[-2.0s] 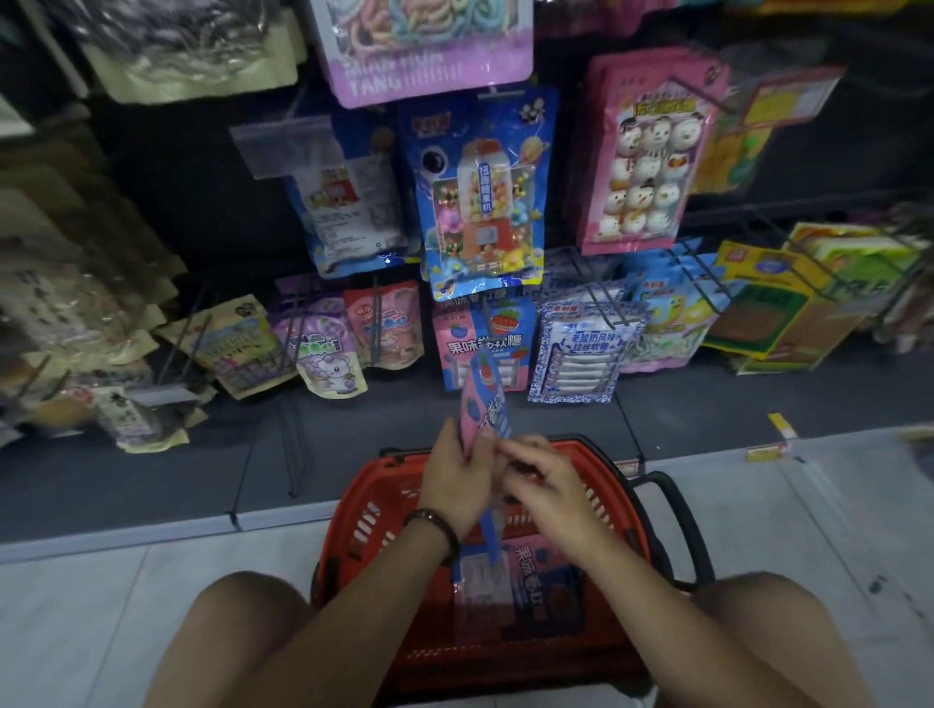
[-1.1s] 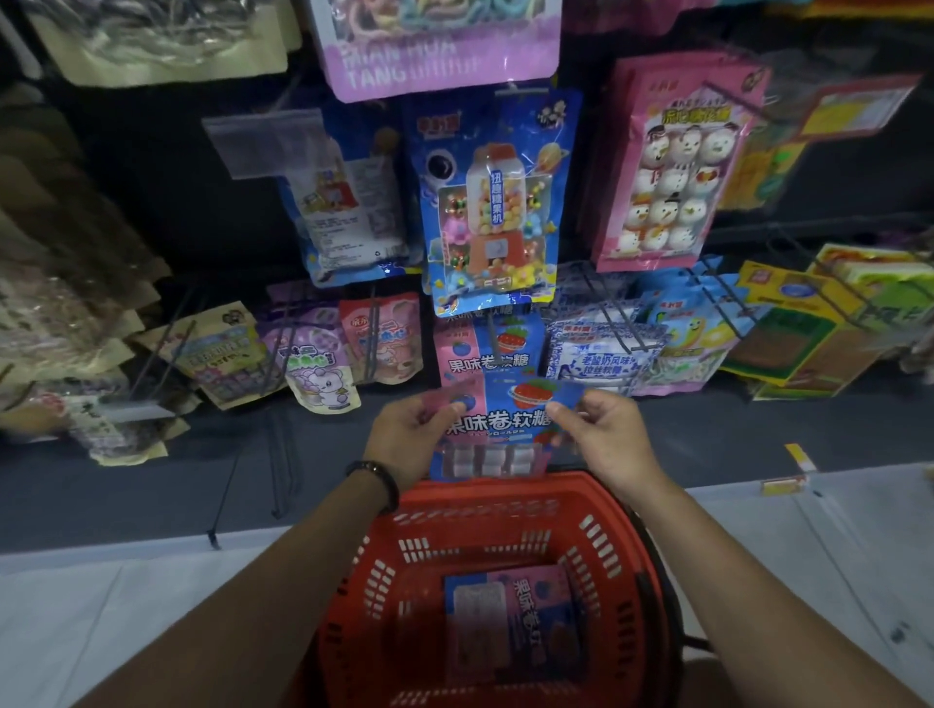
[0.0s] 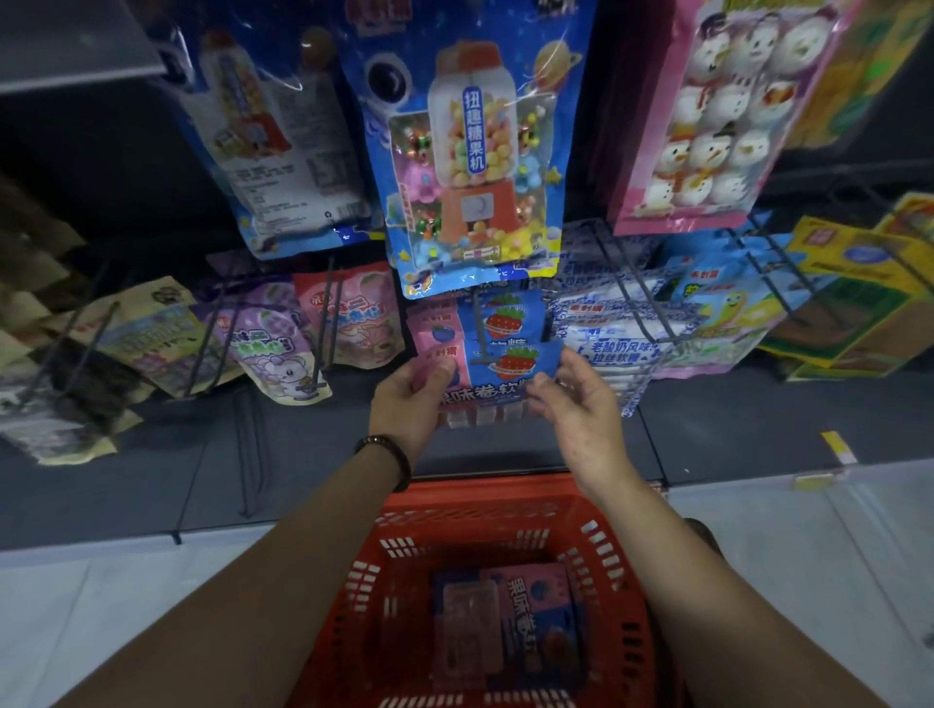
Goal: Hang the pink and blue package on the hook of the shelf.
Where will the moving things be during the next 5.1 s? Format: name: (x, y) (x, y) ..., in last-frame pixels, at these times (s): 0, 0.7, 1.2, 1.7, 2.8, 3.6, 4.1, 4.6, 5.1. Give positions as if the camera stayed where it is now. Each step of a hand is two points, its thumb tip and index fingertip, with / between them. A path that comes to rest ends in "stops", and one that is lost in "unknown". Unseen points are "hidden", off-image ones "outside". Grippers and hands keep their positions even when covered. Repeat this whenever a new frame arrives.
pink and blue candy package: (487, 382) (479, 359) (479, 342) stops
pink and blue candy package: (508, 625) (508, 625) (508, 625) (494, 632) (464, 551) (467, 524) (454, 525) (471, 522) (488, 407)
left hand: (444, 361)/(446, 360) (443, 338)/(437, 356) (465, 585)/(465, 586) (492, 558)/(494, 564) (417, 551)/(424, 524) (474, 593)/(444, 528) (393, 535)/(416, 531) (416, 519)/(422, 501) (438, 421)/(440, 420)
right hand: (535, 379)/(536, 351) (508, 429)/(507, 411) (536, 595)/(552, 596) (529, 620)/(556, 620) (495, 465)/(507, 486) (485, 533)/(476, 516) (510, 511)/(520, 476) (527, 499)/(522, 488) (536, 400)/(543, 410)

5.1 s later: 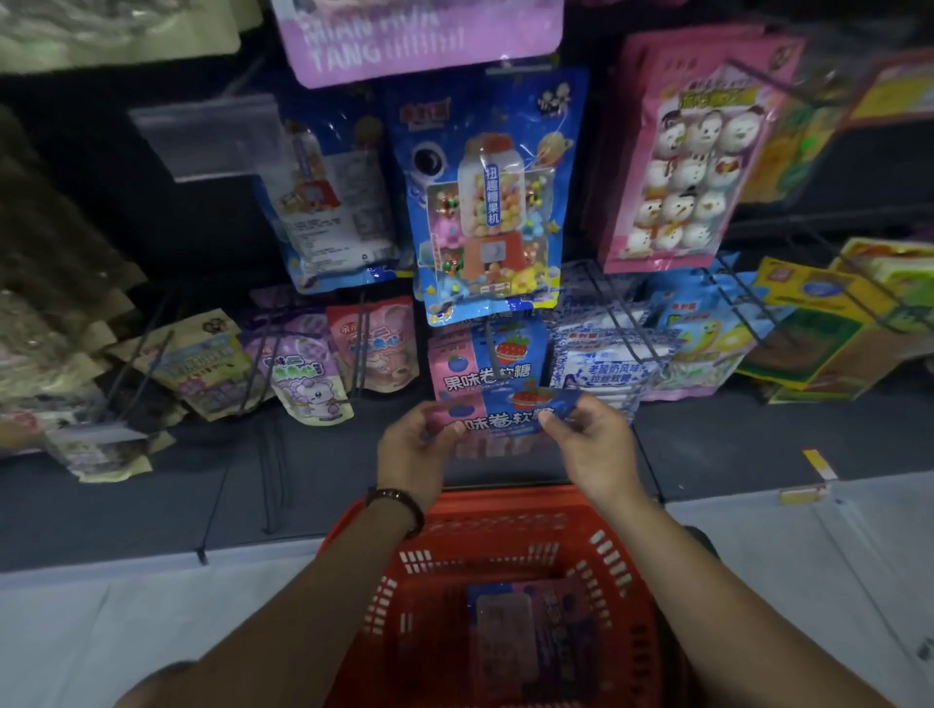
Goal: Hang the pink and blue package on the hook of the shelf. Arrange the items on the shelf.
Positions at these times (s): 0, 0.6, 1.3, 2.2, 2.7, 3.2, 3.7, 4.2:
pink and blue candy package: (499, 420) (498, 401) (487, 385) (488, 372) stops
pink and blue candy package: (533, 638) (533, 638) (533, 638) (533, 638) (527, 643) (514, 629) (506, 564) (483, 493)
left hand: (458, 429)/(461, 427) (449, 385)/(466, 400) (454, 362)/(468, 377) (471, 575)/(469, 562) (461, 559)/(452, 552) (460, 556)/(456, 540) (486, 557)/(477, 544) (454, 509)/(459, 501)
right hand: (542, 412)/(548, 420) (538, 375)/(528, 390) (525, 405)/(531, 401) unknown

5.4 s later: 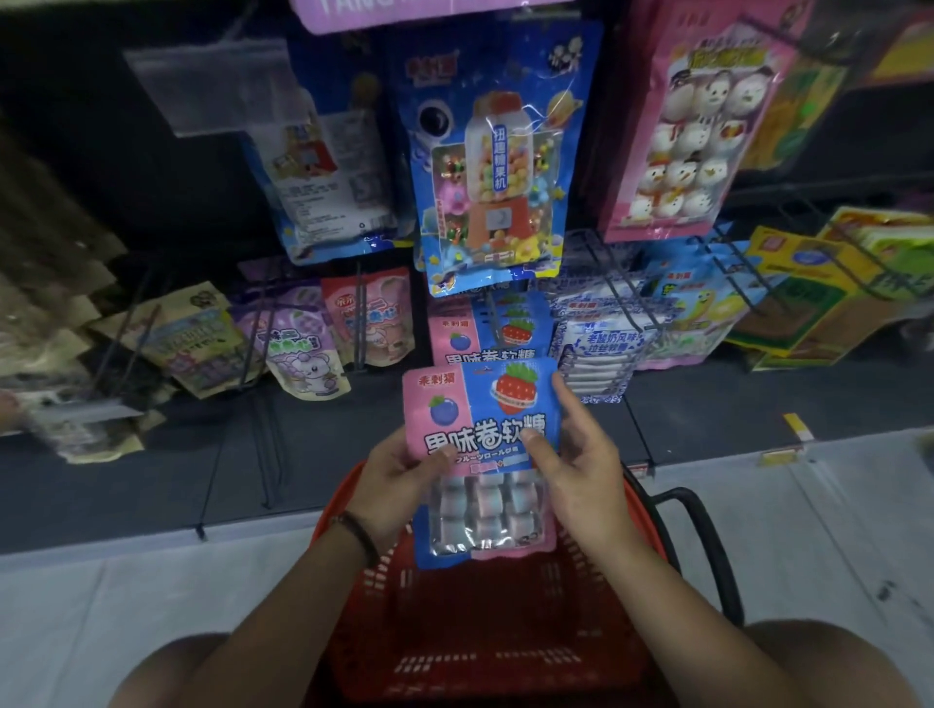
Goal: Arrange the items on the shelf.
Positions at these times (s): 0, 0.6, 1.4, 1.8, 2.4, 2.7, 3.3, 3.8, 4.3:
pink and blue candy package: (483, 461) (505, 388) (501, 374) (496, 355) (495, 353) (491, 332) (485, 315) (490, 331) (490, 331)
white and blue patterned candy package: (606, 350) (606, 350) (606, 350) (606, 350) (606, 350) (606, 350) (606, 350) (606, 350) (609, 330)
left hand: (447, 452)/(452, 432) (471, 399)/(472, 378) (463, 359)/(471, 365) (464, 335)/(463, 353) (489, 427)/(476, 354) (487, 398)/(473, 324) (486, 366)/(468, 297) (563, 408)/(574, 362) (599, 380)/(601, 303)
right hand: (525, 433)/(553, 379) (548, 375)/(545, 377) (536, 354)/(539, 372) (532, 362)/(549, 351) (512, 422)/(512, 355) (508, 393)/(506, 332) (502, 365)/(499, 310) (608, 394)/(604, 389) (607, 376)/(615, 338)

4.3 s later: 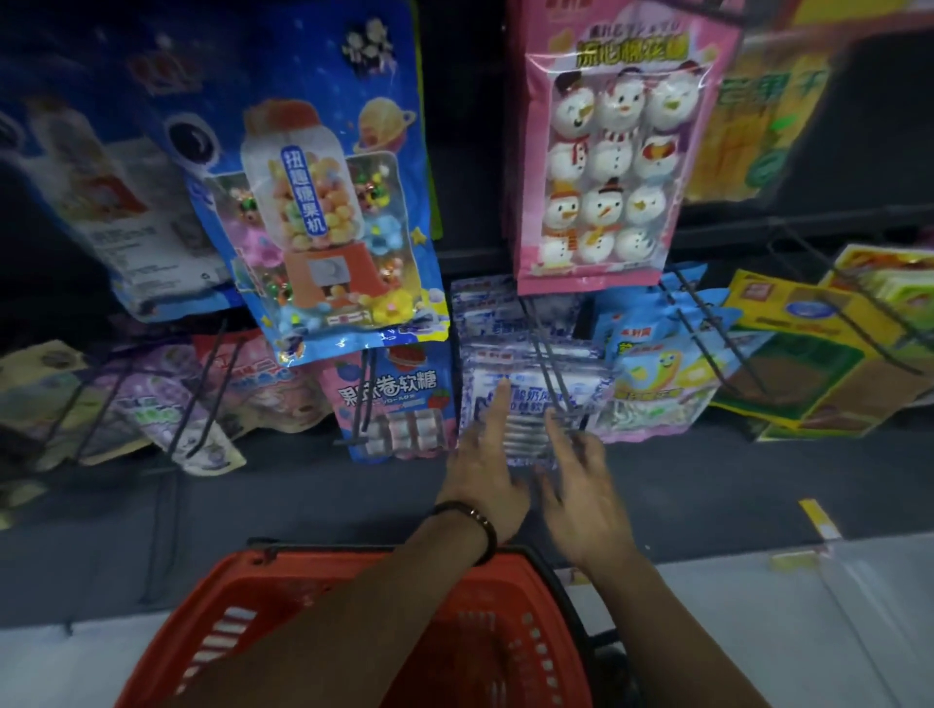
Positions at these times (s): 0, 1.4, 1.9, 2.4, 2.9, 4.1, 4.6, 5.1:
white and blue patterned candy package: (531, 406) (374, 357) (374, 357) (374, 357) (374, 357) (374, 357) (374, 357) hidden
blue gumball machine candy bag: (299, 190) (299, 190) (321, 205) (349, 201) (315, 194) (360, 258) stops
left hand: (518, 472)/(513, 374) (409, 515)/(431, 508) (280, 372)/(270, 230) (305, 343)/(290, 212) (211, 361)/(222, 226) unknown
right hand: (536, 464)/(550, 412) (479, 520)/(471, 472) (357, 365)/(319, 216) (373, 327)/(336, 186) (298, 334)/(258, 212) unknown

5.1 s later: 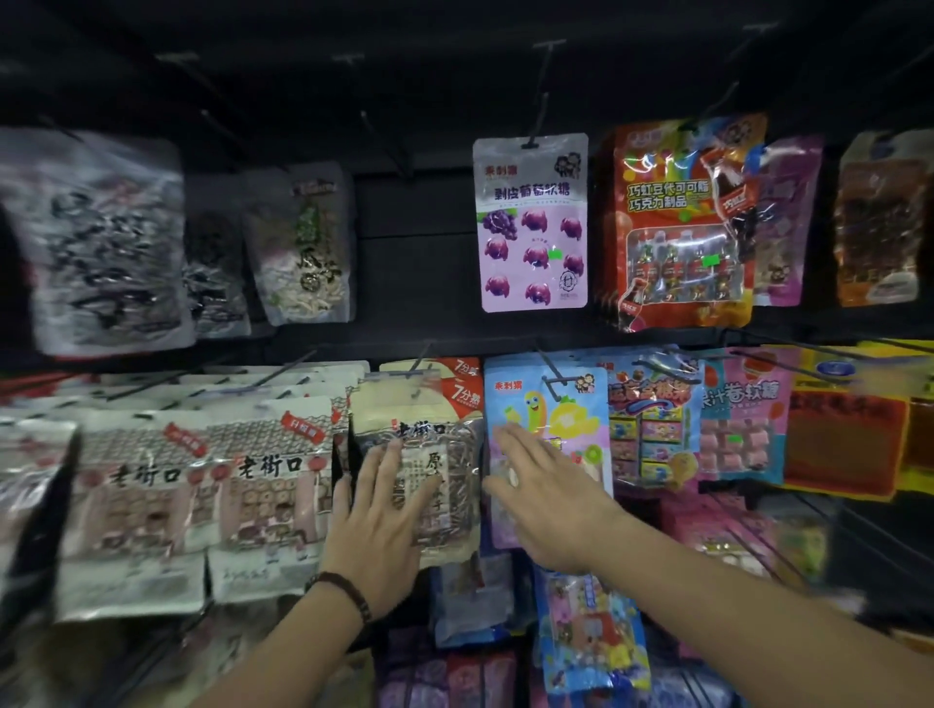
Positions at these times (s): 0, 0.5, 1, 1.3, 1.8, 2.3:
cream sunflower seed bag: (419, 464) (425, 452) (427, 447) (424, 445) stops
white snack bag with storefront picture: (271, 499) (271, 499) (271, 499) (271, 499) (274, 492) (281, 478)
left hand: (407, 573)/(424, 487) (412, 525)/(422, 449) (423, 510)/(424, 431) (407, 515)/(416, 451) (307, 568)/(247, 450) (302, 545)/(270, 424)
right hand: (521, 514)/(486, 468) (470, 514)/(454, 478) (456, 497)/(451, 457) (443, 506)/(427, 449) (299, 542)/(291, 456) (291, 482)/(306, 434)

